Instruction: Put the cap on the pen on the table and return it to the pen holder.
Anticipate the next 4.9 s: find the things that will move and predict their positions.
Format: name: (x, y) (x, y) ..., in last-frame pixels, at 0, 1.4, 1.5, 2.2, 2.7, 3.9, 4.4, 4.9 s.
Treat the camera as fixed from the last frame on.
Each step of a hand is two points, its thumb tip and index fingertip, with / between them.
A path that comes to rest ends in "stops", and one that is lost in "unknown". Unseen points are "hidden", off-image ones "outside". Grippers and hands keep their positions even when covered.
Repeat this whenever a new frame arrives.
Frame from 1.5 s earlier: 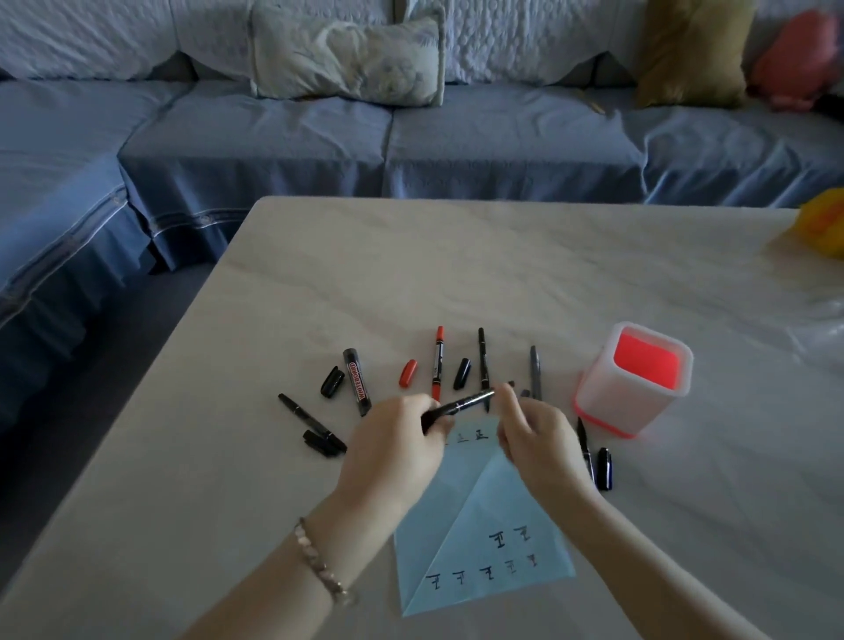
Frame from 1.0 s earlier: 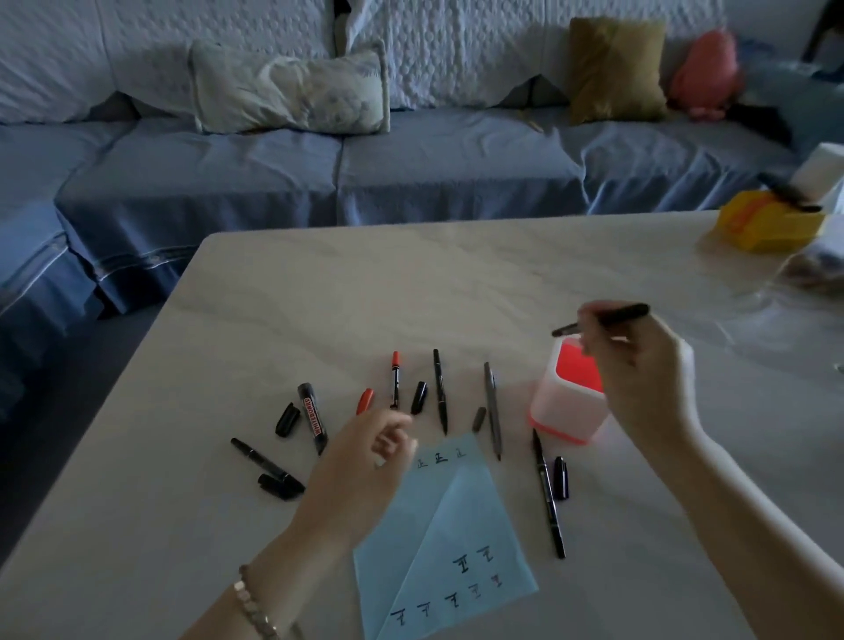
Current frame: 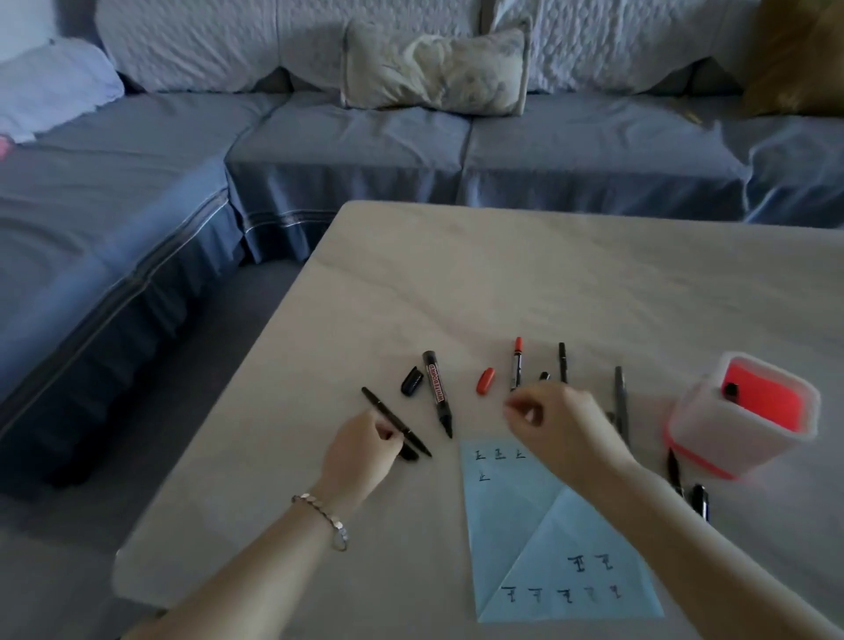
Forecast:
slim black marker pen: (397, 422) (604, 411) (610, 415) (655, 410) (623, 428) (625, 438) (784, 395) (746, 394)
black pen cap: (406, 453) (462, 413) (480, 404) (521, 433) (530, 449) (578, 449) (820, 373) (750, 390)
left hand: (397, 430)/(393, 434) (467, 407)/(464, 396) (467, 406)/(456, 403) (510, 445)/(518, 429) (533, 458)/(544, 439) (594, 453)/(605, 446) (571, 485)/(589, 477) (501, 461)/(515, 460)
right hand: (511, 408)/(502, 418) (572, 407)/(571, 416) (577, 412)/(573, 418) (642, 418)/(612, 404) (593, 438)/(580, 434) (608, 468)/(605, 424) (799, 365)/(776, 375) (726, 380)/(723, 359)

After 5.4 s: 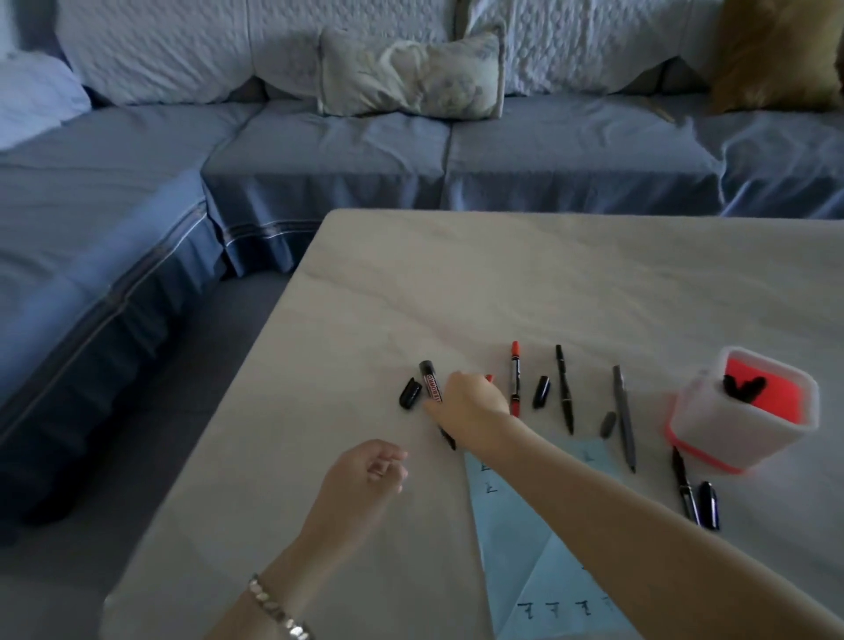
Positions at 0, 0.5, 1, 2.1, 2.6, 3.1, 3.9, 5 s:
thick black marker with label: (437, 397) (493, 402) (601, 387) (646, 458) (607, 456) (581, 445) (746, 387) (741, 376)
wide black marker cap: (410, 393) (407, 392) (460, 422) (556, 486) (525, 476) (529, 462) (763, 376) (752, 366)
left hand: (403, 472)/(411, 463) (416, 400)/(411, 405) (473, 422)/(473, 411) (580, 486)/(579, 463) (570, 479)/(575, 472) (567, 462)/(589, 454) (537, 468)/(547, 454) (446, 410)/(452, 397)
right hand: (433, 396)/(452, 397) (479, 410)/(493, 426) (569, 400)/(563, 399) (631, 422)/(620, 480) (599, 425)/(593, 472) (602, 473)/(604, 426) (758, 397)/(745, 375) (517, 378)/(529, 384)

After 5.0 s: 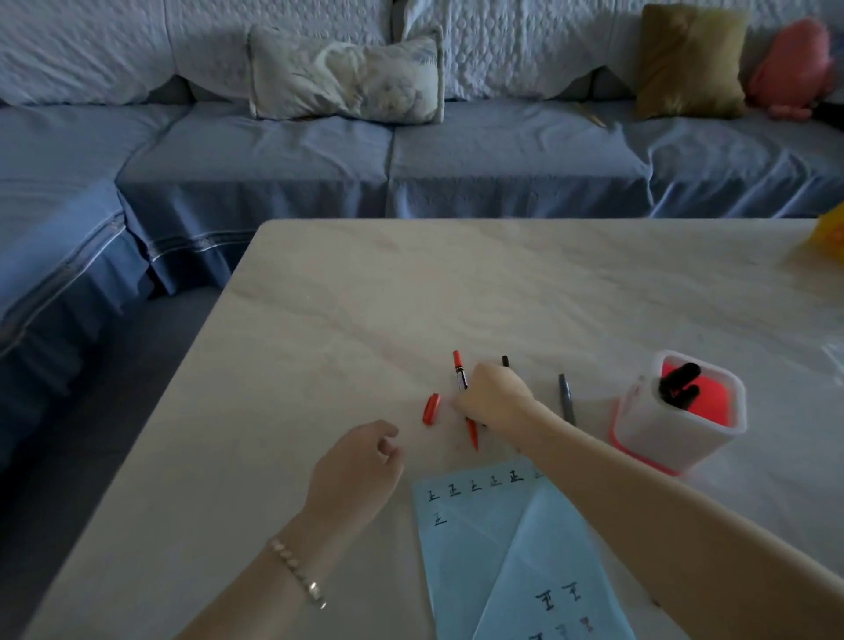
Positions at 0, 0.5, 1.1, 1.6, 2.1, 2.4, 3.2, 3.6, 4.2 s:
red marker pen: (466, 399) (580, 401) (630, 439) (594, 469) (578, 466) (655, 413) (719, 406) (724, 417) (724, 417)
red pen cap: (431, 409) (431, 418) (487, 490) (502, 509) (508, 504) (609, 470) (729, 402) (734, 418) (734, 418)
slim black marker pen: (505, 362) (505, 362) (505, 362) (505, 362) (505, 362) (505, 362) (505, 362) (505, 362) (514, 401)
black pen cap: (490, 408) (490, 408) (490, 408) (490, 408) (490, 408) (490, 408) (491, 400) (475, 423) (436, 459)
left hand: (391, 438)/(398, 422) (435, 411)/(428, 420) (496, 497)/(510, 476) (523, 506)/(548, 503) (533, 504)/(532, 470) (564, 500)/(545, 453) (498, 398)/(482, 411) (479, 422)/(471, 430) (448, 461)/(450, 460)
right hand: (465, 395)/(477, 402) (559, 404)/(567, 421) (594, 431)/(580, 448) (565, 472)/(544, 480) (547, 460)/(534, 495) (614, 429)/(609, 449) (713, 392)/(717, 375) (582, 417)/(574, 422) (511, 400)/(528, 415)

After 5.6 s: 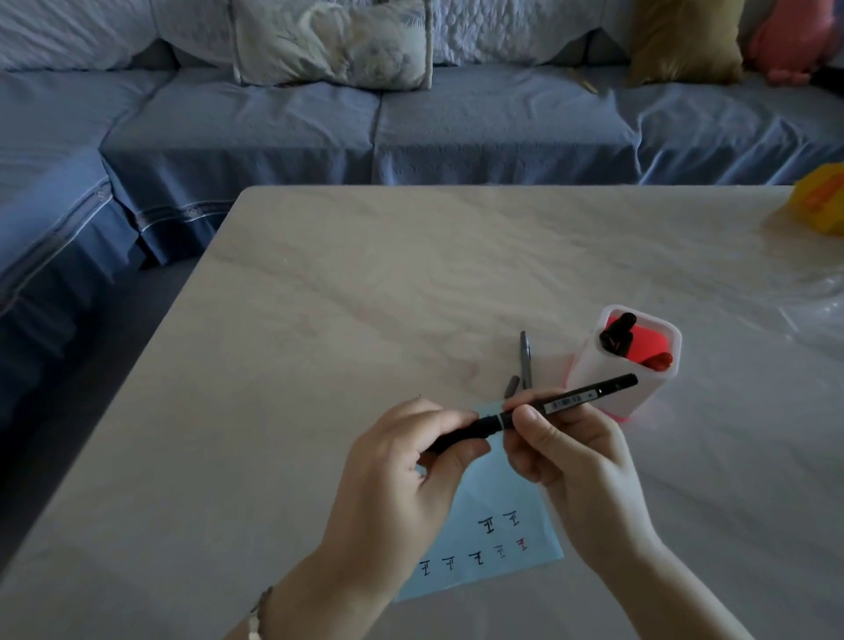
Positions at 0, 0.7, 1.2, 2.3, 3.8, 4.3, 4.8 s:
slim black marker pen: (543, 408) (593, 372) (644, 354) stops
black pen cap: (466, 433) (532, 406) hidden (661, 347) stops
gray pen: (525, 362) (525, 362) (525, 362) (541, 380) (630, 383) (639, 411) (608, 440)
small gray pen cap: (512, 387) (512, 387) (512, 387) (512, 387) (479, 417) (489, 434) (496, 456)
left hand: (494, 437)/(487, 404) (508, 423)/(510, 399) (472, 435)/(479, 430) (454, 423)/(461, 418) (482, 427)/(503, 422) (497, 442)/(512, 433) (514, 464)/(516, 426)
right hand: (535, 425)/(497, 417) (553, 377)/(543, 385) (678, 346)/(668, 360) (528, 386)/(547, 398) (570, 376)/(556, 391) (587, 412)/(556, 410) (579, 461)/(523, 449)

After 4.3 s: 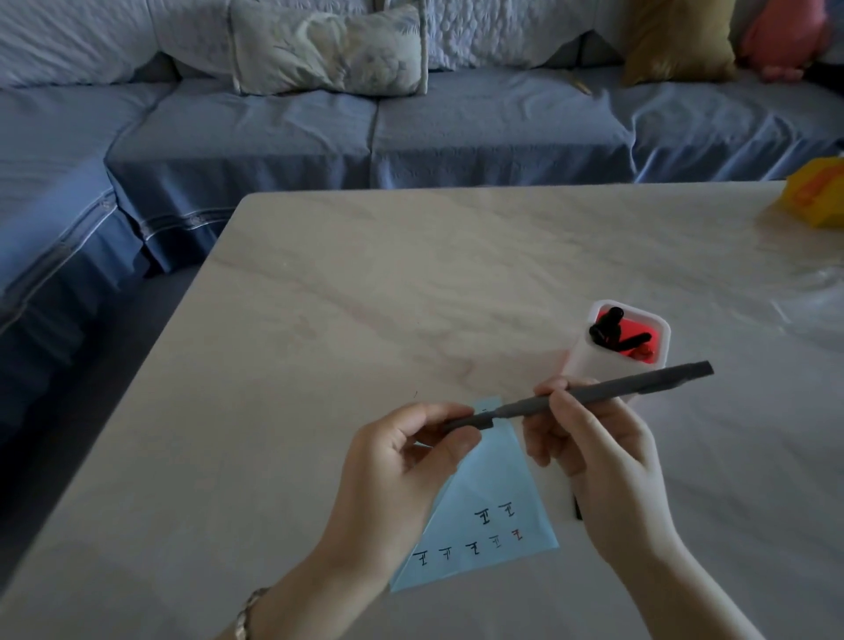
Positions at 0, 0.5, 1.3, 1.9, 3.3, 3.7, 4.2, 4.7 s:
gray pen: (601, 391) (576, 420) (663, 337) (676, 348) stops
small gray pen cap: (473, 422) (478, 441) hidden hidden hidden hidden hidden hidden
slim black marker pen: (578, 508) (578, 508) (578, 508) (578, 508) (476, 430) (482, 434) (491, 428) (514, 388)
black pen cap: (594, 445) (594, 445) (594, 445) (594, 445) (581, 369) (563, 381) (532, 391) (556, 362)
left hand: (481, 430)/(493, 419) (495, 449)/(498, 414) (478, 445)/(497, 444) (582, 459)/(551, 454) (472, 435)/(480, 437) (472, 446)/(486, 440) (480, 433)/(504, 457) (498, 411)/(513, 407)
right hand: (559, 395)/(535, 397) (551, 441)/(505, 435) (696, 331)/(706, 354) (692, 402)/(696, 359) (571, 366)/(591, 342) (551, 379)/(570, 353) (534, 389)/(541, 367) (550, 350)/(574, 335)

